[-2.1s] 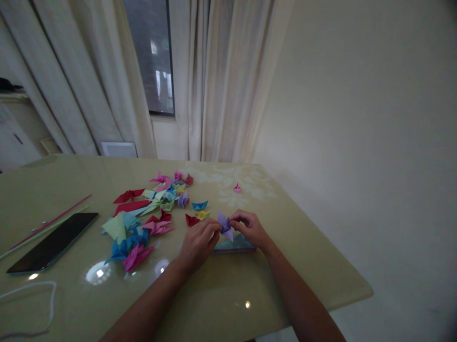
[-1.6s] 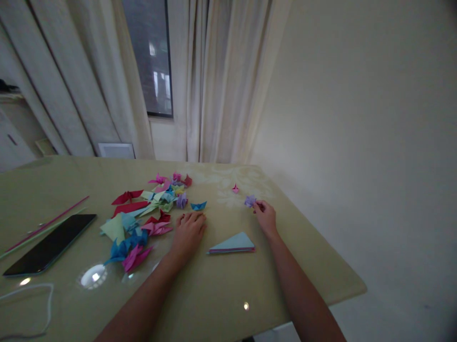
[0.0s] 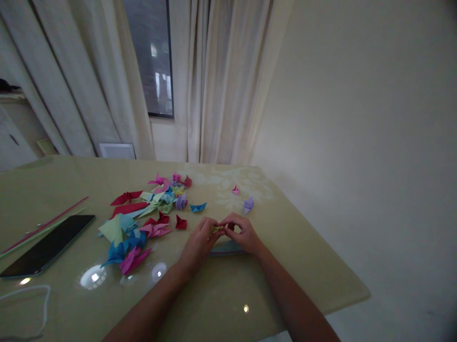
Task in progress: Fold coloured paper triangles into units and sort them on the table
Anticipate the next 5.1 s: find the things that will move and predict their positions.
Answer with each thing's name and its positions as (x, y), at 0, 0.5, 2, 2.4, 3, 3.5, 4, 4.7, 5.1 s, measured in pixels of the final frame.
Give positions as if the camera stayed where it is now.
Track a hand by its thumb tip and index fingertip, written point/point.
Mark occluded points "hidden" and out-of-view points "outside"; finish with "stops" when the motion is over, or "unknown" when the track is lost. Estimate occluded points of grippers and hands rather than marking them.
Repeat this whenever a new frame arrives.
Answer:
yellow paper boat: (220, 228) (232, 215) (229, 225) stops
red paper boat: (181, 223) (181, 223) hidden (229, 228) (244, 208) (240, 223) stops
blue paper boat: (198, 207) (198, 207) (198, 207) (198, 207) (198, 207) (198, 207) (207, 211) (241, 206) (246, 216)
stack of folded paper triangles: (228, 248) (236, 245) (238, 264) stops
left hand: (220, 230)/(218, 228) (228, 252)/(224, 237) (201, 228)/(207, 220) (218, 236)/(225, 229) (213, 233)/(220, 218) (206, 227)/(213, 214) (202, 217)/(204, 211) (195, 212)/(199, 200) (188, 210)/(191, 204)
right hand: (221, 229)/(218, 226) (237, 217)/(238, 217) (228, 222)/(230, 221) (222, 232)/(219, 224) (247, 214)/(247, 214) (242, 226)/(246, 225) (240, 215)/(243, 219) (247, 211)/(245, 211) (252, 219)/(250, 219)

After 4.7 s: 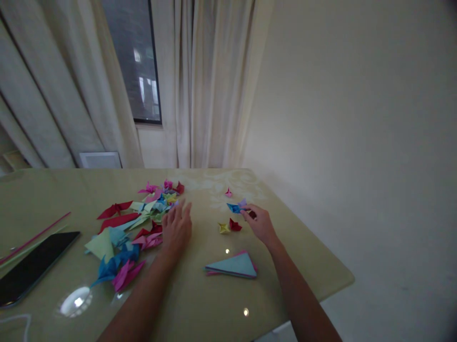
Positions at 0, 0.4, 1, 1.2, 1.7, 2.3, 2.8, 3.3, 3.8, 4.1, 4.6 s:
blue paper boat: (234, 208) (239, 218) (247, 222) (250, 221) (250, 219) (248, 216) (247, 214) (245, 217) (244, 224) stops
purple paper crane: hidden hidden (188, 215) (188, 215) (189, 216) (189, 216) (189, 216) (189, 215) (190, 215) (195, 222) hidden
left hand: (189, 218)/(192, 205) (181, 217)/(184, 210) (186, 216)/(188, 210) (187, 216)/(189, 211) (187, 217)/(190, 211) (187, 217)/(190, 211) (188, 217)/(190, 211) (187, 217)/(190, 211) (188, 217)/(190, 212) (188, 223)/(199, 217) (215, 235)/(225, 229)
right hand: (240, 212)/(238, 213) (245, 220)/(243, 220) (255, 222)/(254, 223) (257, 221)/(256, 222) (256, 217)/(256, 217) (251, 214)/(247, 213) (253, 213)/(252, 213) (253, 216)/(252, 217) (253, 227)/(253, 227) stops

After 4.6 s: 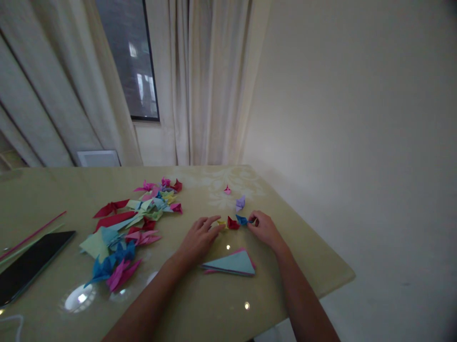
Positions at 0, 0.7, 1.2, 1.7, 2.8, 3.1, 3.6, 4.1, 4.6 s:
purple paper crane: hidden hidden (207, 233) (201, 228) (194, 230) (192, 231) (194, 229) (196, 227) (197, 225)
left hand: (214, 233)/(224, 226) (217, 241)/(229, 234) (211, 235)/(215, 219) (208, 228)/(209, 219) (217, 239)/(226, 235) (220, 242)/(228, 238) (217, 237)/(225, 232) (200, 232)/(210, 214) (205, 226)/(204, 211)
right hand: (249, 224)/(249, 223) (248, 225)/(248, 225) (250, 220)/(251, 222) (232, 225)/(232, 219) (233, 225)/(235, 226) (233, 225)/(235, 226) (243, 219)/(243, 218) (242, 220)/(243, 221) (244, 215)/(244, 219)

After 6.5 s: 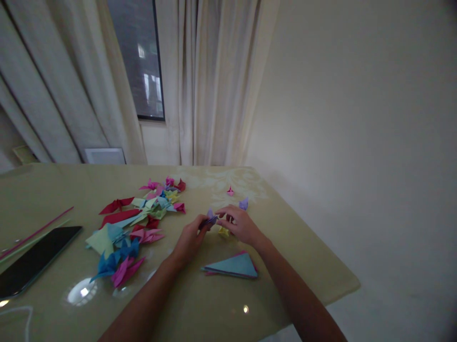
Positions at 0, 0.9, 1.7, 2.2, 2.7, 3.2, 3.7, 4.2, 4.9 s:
purple paper crane: (211, 219) (219, 196) (230, 204) (231, 201) stops
magenta paper boat: (180, 207) (182, 205) (195, 202) (208, 212) (209, 224) (213, 229) stops
green paper boat: hidden hidden hidden hidden hidden (200, 212) (203, 211) (208, 228) (208, 228)
light blue paper crane: hidden hidden hidden (168, 204) (168, 204) (168, 204) (167, 205) (184, 206) (199, 211)
left hand: (210, 225)/(211, 222) (187, 214)/(191, 209) (188, 215)/(190, 206) (200, 218)/(203, 214) (167, 220)/(170, 218) (194, 218)/(196, 221) (168, 218)/(172, 208) (183, 212)/(186, 205) (194, 217)/(198, 213)
right hand: (217, 221)/(215, 216) (222, 197)/(218, 195) (230, 202)/(229, 194) (205, 214)/(205, 215) (210, 221)/(210, 222) (198, 219)/(197, 214) (207, 210)/(207, 212) (212, 216)/(211, 218) (203, 210)/(201, 208)

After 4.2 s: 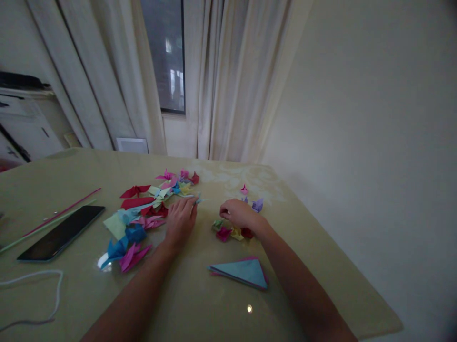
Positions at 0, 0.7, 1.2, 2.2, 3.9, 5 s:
light blue paper crane: (196, 199) (210, 207) (211, 205) (224, 202) stops
pale green paper crane: (161, 194) (161, 194) (161, 194) hidden (283, 207) hidden
dark red paper boat: (161, 211) (161, 211) (161, 211) hidden hidden (197, 211)
left hand: (195, 205)/(198, 199) (204, 212)/(209, 209) (208, 214)/(209, 213) (183, 204)/(184, 203) (190, 210)/(191, 202) (201, 213)/(201, 207)
right hand: (223, 213)/(222, 215) (214, 206)/(212, 203) (213, 202)/(212, 203) (226, 199)/(223, 195) (282, 207)/(284, 206) unknown

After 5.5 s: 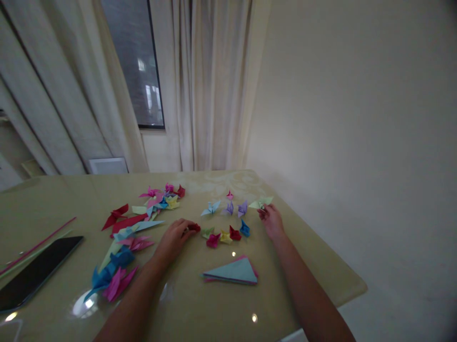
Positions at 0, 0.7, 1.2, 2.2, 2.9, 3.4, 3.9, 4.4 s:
pale green paper crane: (261, 204) (255, 214) stops
dark red paper boat: (193, 228) (196, 234) (204, 238) (204, 238) (204, 238) (204, 238) (204, 238) hidden
light blue folded paper triangle: (144, 226) (144, 226) (144, 226) (125, 232) (152, 236) (178, 195) (221, 226) (217, 240)
left hand: (195, 230)/(196, 228) (189, 234)/(197, 232) (196, 238)/(199, 217) (163, 225)/(169, 216) (188, 226)/(191, 226) (180, 210)/(177, 206) (204, 227)/(199, 222) (214, 239)/(216, 240)
right hand: (262, 204)/(267, 207) (260, 211)/(256, 211) (261, 209)/(257, 207) (261, 210)/(259, 206) (261, 209)/(260, 206) (264, 207)/(263, 204) (232, 222)/(226, 220) (218, 246)/(216, 236)

